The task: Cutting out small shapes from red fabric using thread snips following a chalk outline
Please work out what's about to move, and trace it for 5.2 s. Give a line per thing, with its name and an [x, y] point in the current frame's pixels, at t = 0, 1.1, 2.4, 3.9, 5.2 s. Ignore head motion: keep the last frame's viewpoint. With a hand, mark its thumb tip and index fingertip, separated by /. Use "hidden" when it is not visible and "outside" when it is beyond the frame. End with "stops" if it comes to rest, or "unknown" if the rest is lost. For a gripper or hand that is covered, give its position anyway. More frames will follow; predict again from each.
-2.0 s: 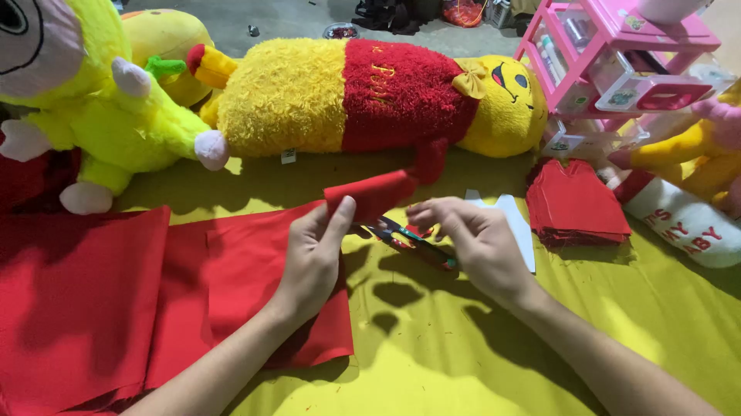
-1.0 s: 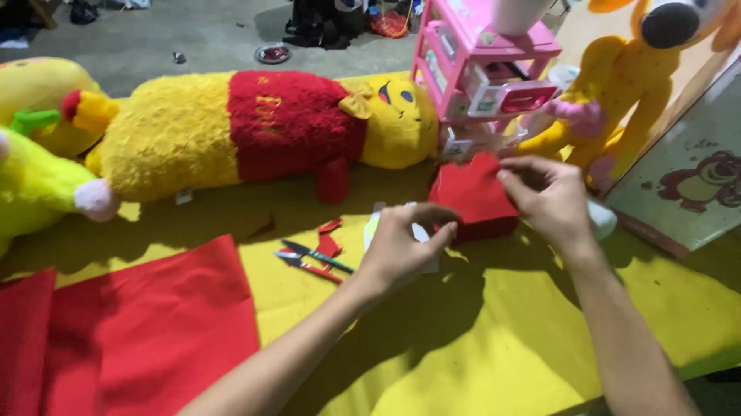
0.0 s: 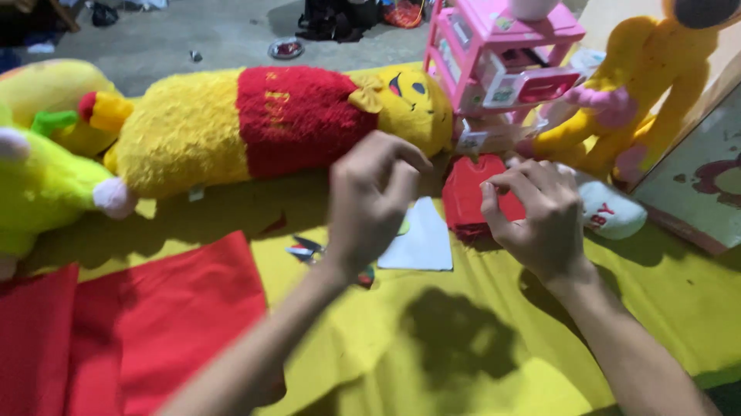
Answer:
long red fabric strip with chalk outlines: [168, 329] [245, 306] [259, 318] [246, 320] [252, 358]
green-handled thread snips: [310, 245] hidden [392, 238] [395, 206] [374, 252]
left hand: [405, 164]/[428, 169] [210, 220]/[237, 204] [294, 240]/[288, 229] [279, 251]/[274, 189] [321, 292]/[313, 241]
right hand: [488, 182]/[491, 189] [347, 289]/[347, 281] [374, 244]/[375, 221] [404, 220]/[384, 209] [366, 273]/[365, 280]

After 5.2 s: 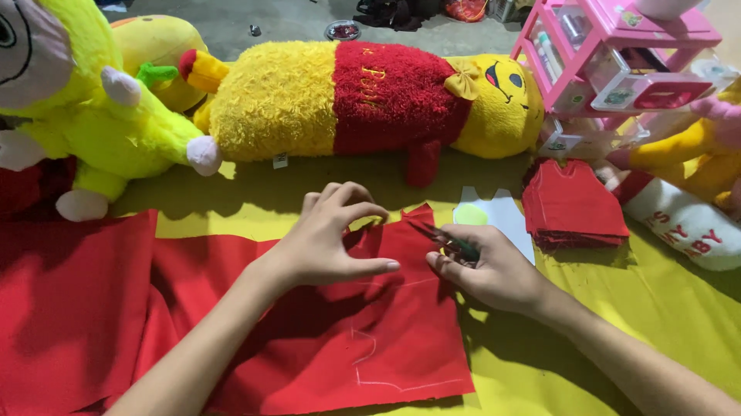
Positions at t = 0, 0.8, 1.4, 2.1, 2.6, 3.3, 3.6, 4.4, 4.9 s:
green-handled thread snips: [449, 240] [455, 238] [457, 235] [469, 240] [456, 258] [454, 268] [450, 271] [449, 271] [443, 270]
left hand: [393, 272]/[386, 221] [371, 234]/[381, 222] [380, 234]/[388, 207] [384, 255]/[400, 262] [388, 268]/[396, 239] [385, 262]/[396, 243] [385, 258]/[396, 240] stops
right hand: [435, 260]/[434, 268] [441, 256]/[454, 270] [448, 254]/[450, 269] [450, 259]/[441, 258] [463, 265]/[439, 259] [460, 267]/[438, 277] [458, 274]/[442, 277] [454, 274]/[489, 287] [450, 274]/[467, 290]

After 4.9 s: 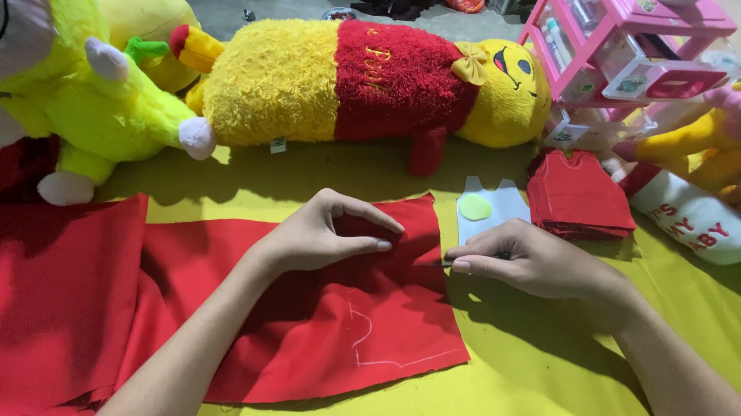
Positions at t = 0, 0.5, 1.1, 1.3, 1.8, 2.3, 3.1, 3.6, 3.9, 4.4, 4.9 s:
green-handled thread snips: [449, 262] [448, 264] [440, 268] [439, 267] [435, 267] [431, 268] [427, 268] [421, 270] [420, 270] [416, 267] [414, 270]
right hand: [456, 267]/[472, 284] [454, 264]/[464, 292] [453, 268]/[428, 265] [454, 268]/[429, 267] [454, 270]/[430, 271] [445, 268]/[422, 275] [436, 267]/[431, 288] [433, 269]/[443, 292] [434, 269]/[438, 290] [432, 268]/[435, 286] [431, 270]/[442, 291]

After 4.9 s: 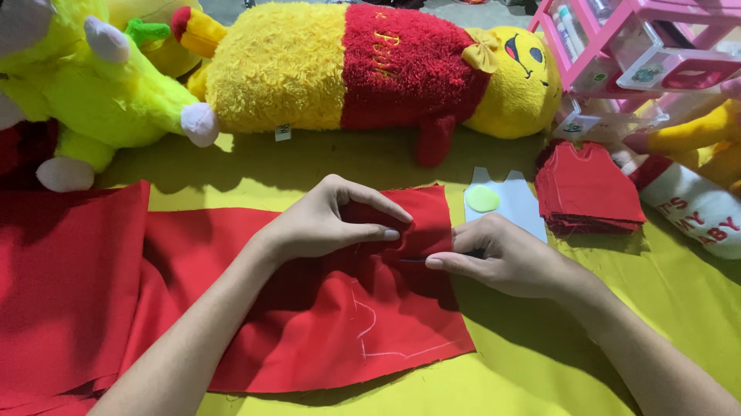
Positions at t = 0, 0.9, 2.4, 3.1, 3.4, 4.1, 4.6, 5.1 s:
long red fabric strip with chalk outlines: [308, 297] [308, 298] [299, 289] [292, 289] stops
green-handled thread snips: [421, 261] [415, 262] [412, 247] [400, 235] [403, 235] [397, 243] [397, 242] [402, 246]
left hand: [399, 239]/[414, 218] [399, 239]/[414, 218] [376, 189]/[383, 175] [363, 245]/[369, 164] [359, 245]/[366, 162] [363, 258]/[375, 173] [364, 260]/[376, 175] [364, 262]/[381, 179]
right hand: [439, 262]/[449, 283] [431, 263]/[434, 282] [416, 244]/[456, 284] [407, 240]/[414, 272] [416, 241]/[395, 242] [411, 250]/[397, 265] [411, 252]/[392, 264] [417, 252]/[401, 264]

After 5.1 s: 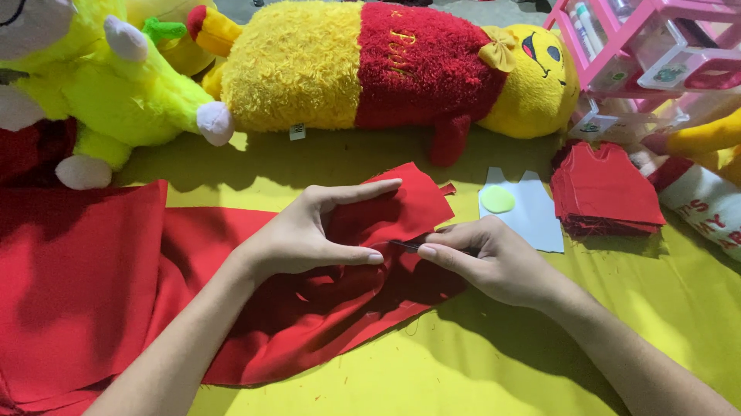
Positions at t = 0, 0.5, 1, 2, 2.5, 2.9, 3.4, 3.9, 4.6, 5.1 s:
green-handled thread snips: [416, 246] [418, 248] [418, 253] [416, 249] [417, 251] [412, 257] [410, 259] [412, 263] [407, 265] [404, 266]
left hand: [380, 263]/[397, 179] [384, 260]/[400, 182] [395, 236]/[413, 191] [385, 224]/[406, 192] [382, 268]/[397, 228] [379, 275]/[405, 230] [380, 279]/[411, 230] [378, 279]/[411, 230] [383, 282]/[418, 231] [385, 282]/[419, 232]
right hand: [431, 252]/[415, 264] [431, 255]/[408, 254] [429, 261]/[442, 290] [425, 257]/[450, 289] [434, 260]/[416, 271] [432, 263]/[413, 273] [426, 265]/[415, 284] [425, 267]/[422, 290] [419, 270]/[443, 298] [411, 274]/[456, 292]

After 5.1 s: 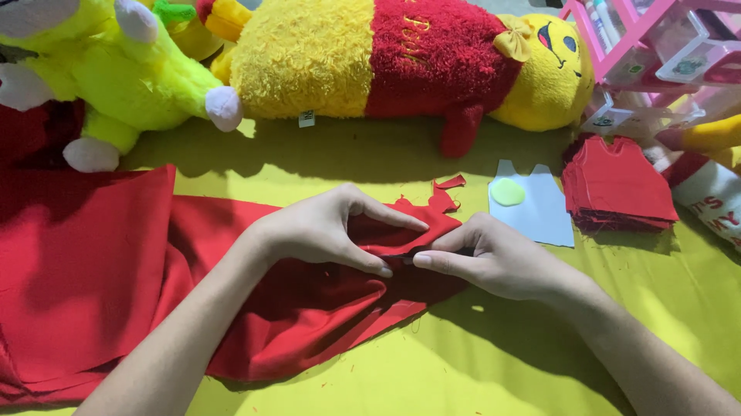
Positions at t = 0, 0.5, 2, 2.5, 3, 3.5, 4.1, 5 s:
green-handled thread snips: [412, 257] [410, 257] [426, 265] [416, 262] [414, 262] [413, 262] [419, 228] [458, 222]
left hand: [394, 272]/[428, 222] [391, 275]/[431, 224] [390, 281]/[421, 225] [388, 279]/[420, 221] [390, 278]/[422, 219] [388, 278]/[421, 216] [369, 231]/[388, 163] [415, 227]/[387, 137]
right hand: [419, 265]/[465, 284] [421, 265]/[447, 291] [426, 272]/[429, 295] [425, 268]/[455, 294] [422, 271]/[458, 294] [421, 270]/[457, 294] [430, 239]/[411, 221] [429, 215]/[420, 207]

